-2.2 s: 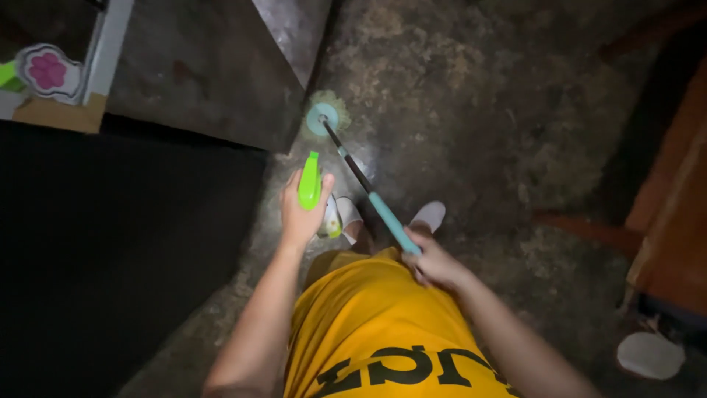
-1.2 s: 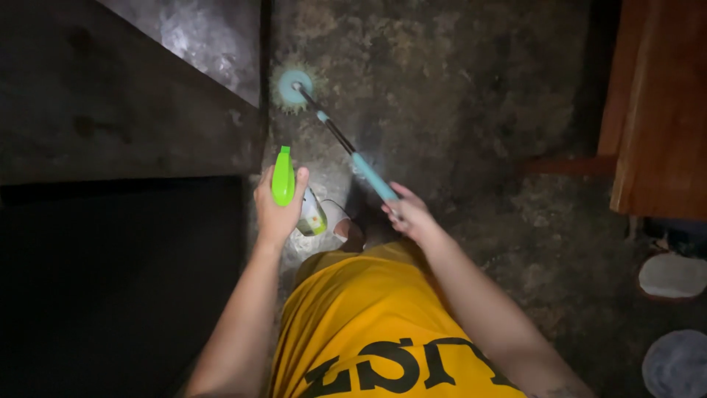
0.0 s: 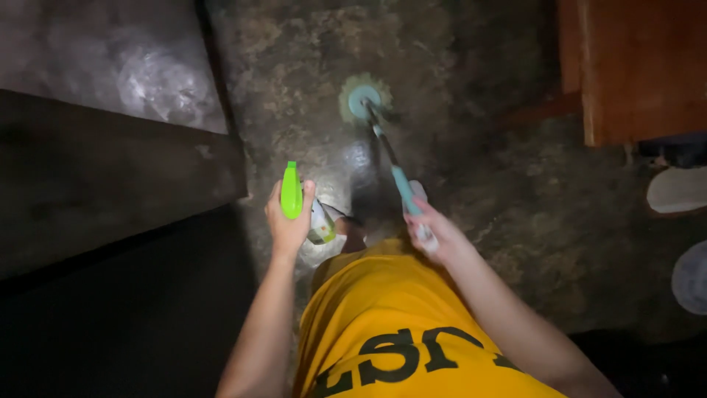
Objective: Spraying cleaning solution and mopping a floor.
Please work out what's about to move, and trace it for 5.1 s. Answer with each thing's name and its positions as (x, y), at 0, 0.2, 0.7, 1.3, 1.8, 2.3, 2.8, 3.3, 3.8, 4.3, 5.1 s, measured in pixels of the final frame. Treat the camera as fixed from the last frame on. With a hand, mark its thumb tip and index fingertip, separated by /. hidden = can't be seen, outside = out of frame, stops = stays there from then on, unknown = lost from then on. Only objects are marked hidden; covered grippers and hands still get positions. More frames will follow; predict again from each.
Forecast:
white spray bottle with green trigger: (306, 207) (331, 205) (399, 189) (444, 186) (447, 199) (454, 242) (465, 274) (502, 257) (518, 245) (508, 249) (511, 251)
teal spin mop with round head: (391, 157) (393, 111) (461, 147) (503, 130) (519, 72) (521, 166) (546, 236) (593, 255) (623, 252) (616, 249) (580, 219)
left hand: (311, 181)/(299, 180) (339, 181)/(325, 181) (405, 165)/(390, 159) (456, 164)/(437, 159) (456, 178)/(440, 170) (470, 223)/(452, 213) (491, 249)/(469, 241) (530, 224)/(502, 222) (538, 210)/(509, 218) (523, 211)/(496, 220) (524, 212)/(499, 221)
right hand: (412, 218)/(411, 196) (411, 163)/(414, 147) (483, 207)/(479, 187) (518, 190)/(518, 170) (516, 114)/(514, 116) (522, 228)/(521, 218) (574, 301)/(562, 284) (634, 321)/(621, 302) (675, 319)/(654, 299) (673, 334)/(672, 293) (624, 291)/(612, 255)

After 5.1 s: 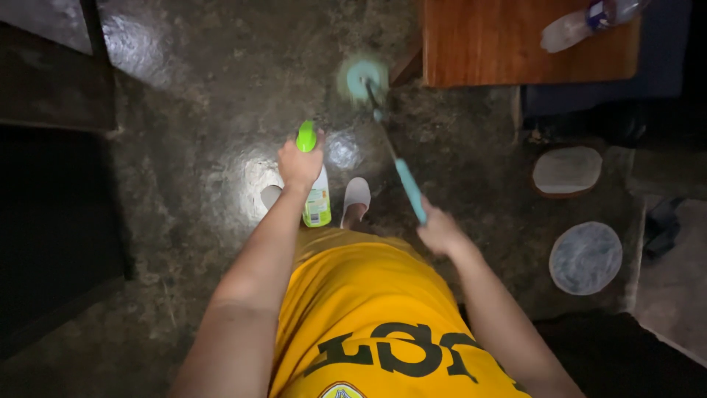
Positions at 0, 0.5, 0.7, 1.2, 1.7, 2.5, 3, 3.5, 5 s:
white spray bottle with green trigger: (313, 176) (304, 176) (298, 179) (281, 185) (264, 187) (234, 190) (212, 192) (201, 197) (166, 206)
teal spin mop with round head: (393, 153) (390, 166) (378, 128) (361, 148) (348, 176) (307, 139) (286, 161) (273, 175) (219, 136)
left hand: (322, 132)/(305, 144) (308, 132)/(294, 140) (300, 137)/(287, 144) (277, 143)/(268, 153) (262, 142)/(254, 155) (229, 145)/(223, 157) (203, 148)/(200, 158) (189, 152)/(189, 166) (144, 167)/(145, 175)
right hand: (422, 227)/(424, 194) (429, 243)/(424, 205) (417, 203)/(410, 167) (409, 218)/(398, 180) (395, 255)/(388, 212) (354, 212)/(346, 173) (333, 236)/(323, 197) (322, 254)/(314, 214) (281, 202)/(271, 165)

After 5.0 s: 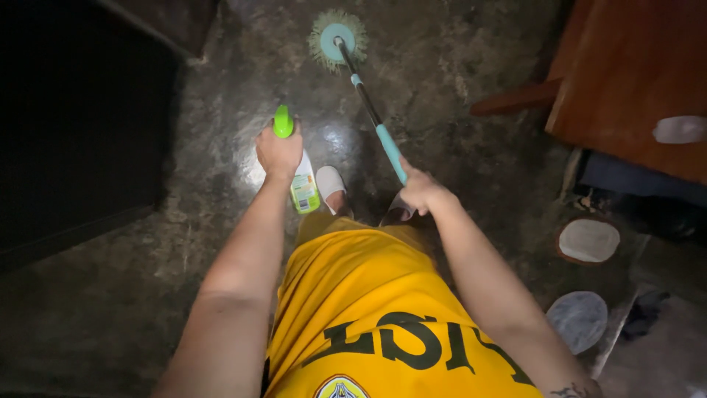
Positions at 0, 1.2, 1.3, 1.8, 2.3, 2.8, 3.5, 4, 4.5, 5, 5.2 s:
white spray bottle with green trigger: (296, 160) (271, 163) (271, 162) (270, 154) (266, 163) (242, 168) (193, 182) (155, 189) (138, 193) (132, 202) (134, 203)
teal spin mop with round head: (371, 113) (341, 108) (340, 105) (354, 123) (367, 129) (325, 102) (300, 148) (273, 118) (247, 112) (240, 140) (233, 118)
left hand: (295, 117)/(286, 124) (263, 118)/(255, 126) (264, 119)/(255, 128) (262, 116)/(248, 123) (262, 125)/(252, 132) (239, 137)/(228, 145) (191, 153)/(181, 152) (155, 161)/(147, 165) (136, 166)/(131, 170) (127, 176)/(119, 171) (130, 177)/(123, 175)
right hand: (410, 194)/(404, 156) (387, 183)/(376, 146) (387, 180)/(377, 143) (414, 188)/(395, 152) (430, 198)/(414, 158) (380, 165)/(363, 131) (359, 207)/(341, 173) (331, 192)/(329, 160) (309, 162)/(293, 133) (299, 196)/(289, 164) (299, 179)/(284, 147)

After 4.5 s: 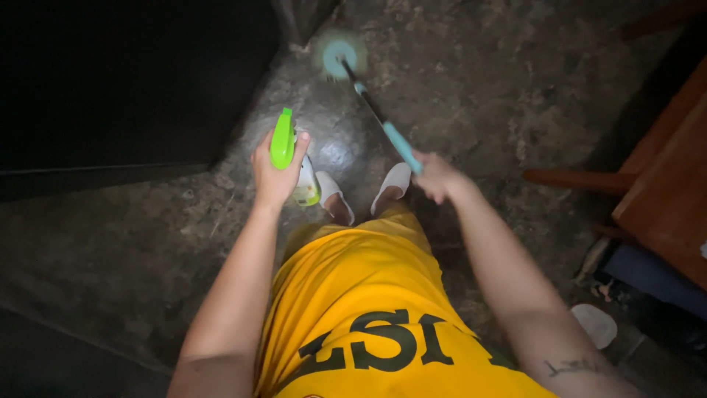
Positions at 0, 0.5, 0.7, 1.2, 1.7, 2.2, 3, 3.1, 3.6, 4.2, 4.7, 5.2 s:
white spray bottle with green trigger: (294, 159) (285, 166) (285, 167) (290, 165) (320, 160) (359, 170) (453, 207) (466, 209) (491, 219) (513, 227) (543, 234) (551, 252)
teal spin mop with round head: (379, 116) (369, 139) (361, 117) (360, 121) (424, 214) (426, 151) (486, 189) (492, 201) (522, 248) (534, 301) (551, 257) (510, 301)
left hand: (307, 136)/(292, 137) (295, 142)/(282, 134) (296, 144)/(282, 138) (304, 140)/(289, 143) (336, 140)/(323, 132) (376, 153)/(362, 140) (474, 190)/(458, 177) (487, 193)/(472, 177) (514, 205)/(501, 188) (540, 218)/(527, 198) (573, 235)/(558, 214) (577, 264)/(562, 244)
right hand: (421, 179)/(410, 148) (408, 207)/(402, 175) (402, 191)/(393, 157) (395, 191)/(396, 162) (467, 301)/(466, 263) (446, 224)/(445, 202) (503, 265)/(500, 241) (511, 277)/(510, 253) (522, 326)/(522, 299) (531, 378)/(538, 356) (525, 316)/(533, 302) (471, 356)/(477, 354)

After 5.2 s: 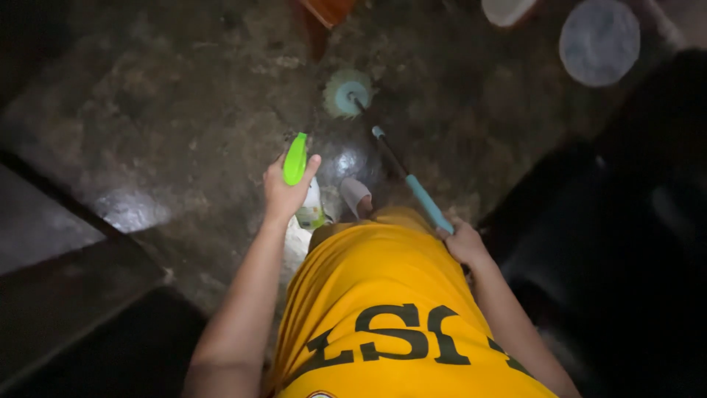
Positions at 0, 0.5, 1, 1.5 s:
white spray bottle with green trigger: (303, 182) (339, 154) (388, 122) (423, 95)
teal spin mop with round head: (399, 165) (418, 105) (505, 84) (521, 85)
left hand: (317, 158)/(302, 161) (353, 111)/(334, 120) (391, 80)/(374, 99) (429, 49)/(412, 65)
right hand: (440, 229)/(447, 213) (449, 163)/(449, 155) (562, 149)/(557, 137) (585, 153)/(577, 142)

